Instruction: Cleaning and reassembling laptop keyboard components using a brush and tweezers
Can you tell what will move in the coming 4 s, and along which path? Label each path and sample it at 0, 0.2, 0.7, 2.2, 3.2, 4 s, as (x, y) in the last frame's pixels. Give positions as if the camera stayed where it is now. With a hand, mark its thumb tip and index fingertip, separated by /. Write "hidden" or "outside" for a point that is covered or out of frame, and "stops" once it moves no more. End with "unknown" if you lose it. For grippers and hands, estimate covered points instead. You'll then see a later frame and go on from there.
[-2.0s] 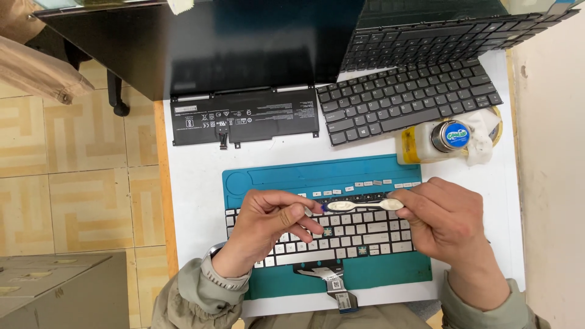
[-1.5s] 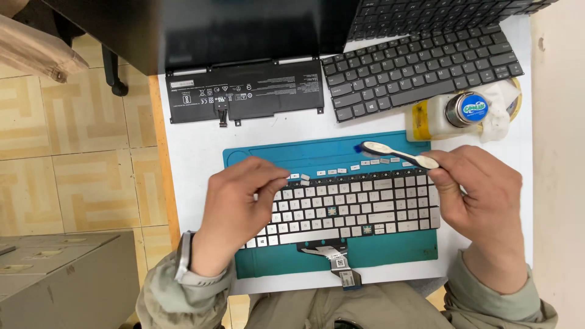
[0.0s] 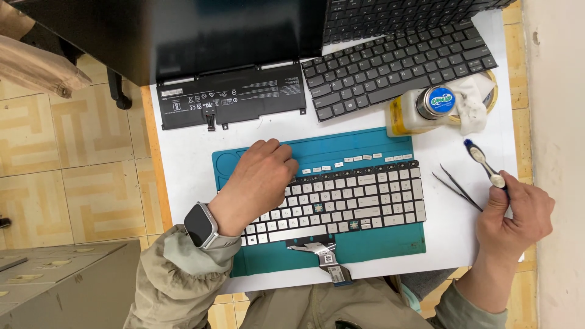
blue and white toothbrush: (494, 175) (486, 178) (465, 175) stops
small silver keycap: hidden hidden (233, 216) (272, 232) hidden (304, 203)
left hand: (270, 172)/(279, 182) (286, 171)/(284, 176) (232, 224)/(226, 227) (269, 235)/(272, 231) (295, 184)/(290, 184) (299, 205)/(301, 211)
right hand: (503, 183)/(504, 175) (495, 183)/(497, 178) (484, 181)/(482, 171) (282, 228)/(276, 231) (304, 173)/(304, 172) (310, 205)/(296, 200)

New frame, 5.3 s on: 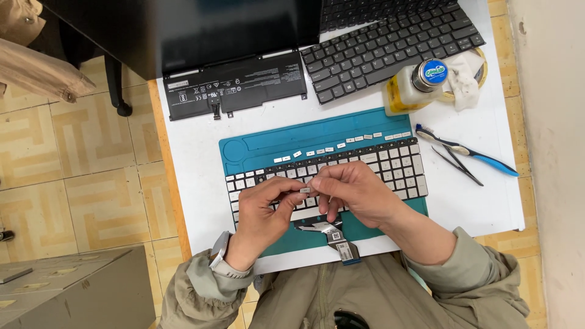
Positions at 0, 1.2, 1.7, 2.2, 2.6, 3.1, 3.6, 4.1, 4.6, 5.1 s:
black curved tweezers: (459, 165) (459, 165) (459, 165) (467, 172) (467, 170) (412, 163) (297, 178) (286, 177) stops
small silver keycap: (305, 189) (309, 186) (223, 194) (206, 187) (209, 184) (236, 181) (271, 176) stops
left hand: (304, 190)/(306, 186) (304, 190)/(305, 183) (220, 195)/(225, 190) (199, 191)/(202, 186) (203, 186)/(206, 183) (232, 183)/(235, 178) (266, 180)/(264, 170) (267, 184)/(257, 171) stops
right hand: (314, 186)/(309, 194) (312, 192)/(306, 190) (461, 171)/(469, 158) (476, 180)/(477, 172) (459, 174)/(458, 161) (418, 169)/(410, 153) (300, 185)/(293, 170) (294, 183)/(285, 172) stops

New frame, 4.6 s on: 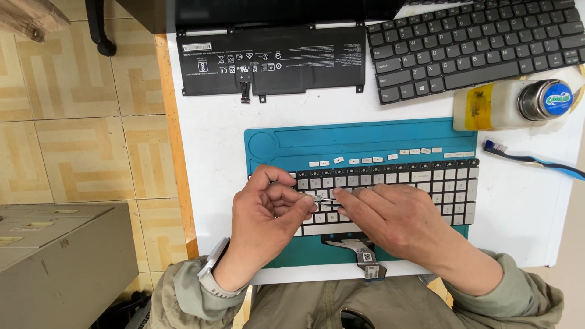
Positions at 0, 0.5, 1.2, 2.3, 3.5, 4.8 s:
black curved tweezers: (338, 202) (335, 200) (334, 201) (323, 178) (337, 202) (451, 209)
small silver keycap: (314, 196) (314, 195) (315, 199) (306, 177) (300, 177) (300, 177)
left hand: (308, 201)/(295, 185) (307, 199)/(299, 184) (305, 200)/(298, 184) (259, 205)/(291, 173) (253, 189)/(286, 172) (278, 204)/(309, 171)
right hand: (346, 209)/(335, 195) (345, 205)/(333, 193) (344, 207)/(330, 194) (343, 177)/(329, 173) (352, 187)/(332, 180) (445, 187)/(429, 174)

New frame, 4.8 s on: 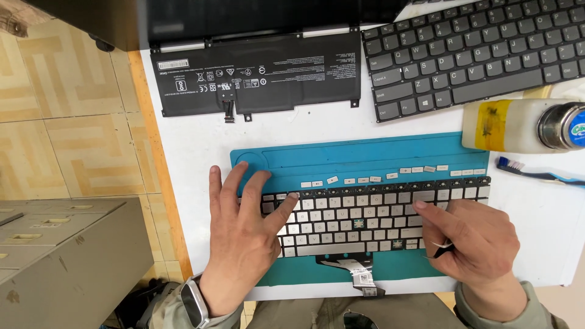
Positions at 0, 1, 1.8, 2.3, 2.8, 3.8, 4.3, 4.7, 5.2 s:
black curved tweezers: (442, 247) (434, 208) (422, 182) (373, 159) (367, 162) (318, 170) (320, 173) (318, 176) (305, 233)
left hand: (263, 226)/(293, 194) (252, 218)/(289, 197) (244, 228)/(283, 202) (249, 225)/(290, 203) (186, 270)/(220, 253) (226, 265)/(238, 250) (230, 264)/(249, 250) stops
right hand: (442, 211)/(423, 200) (425, 214)/(428, 198) (426, 181)/(415, 167) (399, 159)/(372, 145) (371, 157)/(374, 153) (318, 166)/(322, 160) (318, 170)/(320, 166) (320, 176)/(322, 172) (303, 268)/(311, 266)

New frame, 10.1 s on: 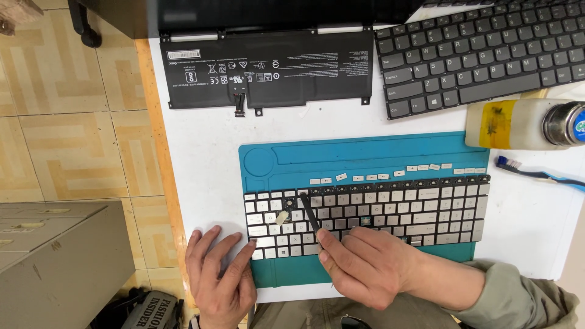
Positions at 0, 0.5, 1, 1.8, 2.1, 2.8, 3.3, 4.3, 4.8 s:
blue and white toothbrush: (545, 175) (545, 175) (545, 175) (545, 175) (545, 175) (545, 175) (545, 175) (566, 184) (408, 206)
black curved tweezers: (314, 223) (314, 224) (307, 223) (307, 223) (307, 223) (516, 259) (505, 212) (522, 220) (522, 220)
small silver keycap: (315, 181) (315, 181) (315, 181) (315, 181) (315, 181) (315, 181) (304, 179) (323, 189) (344, 189)
left hand: (235, 256)/(253, 244) (235, 256)/(253, 244) (232, 257)/(253, 244) (233, 258)/(253, 244) (235, 259)/(253, 244) (236, 256)/(241, 239) (299, 174)/(301, 172) (319, 188)/(316, 188) (340, 195)/(342, 175)
right hand: (320, 258)/(330, 255) (318, 258)/(331, 257) (312, 258)/(333, 260) (314, 256)/(335, 261) (316, 258)/(337, 262) (497, 251)/(515, 229) (503, 210)/(510, 191) (565, 186)/(561, 180) (426, 212)/(408, 199)

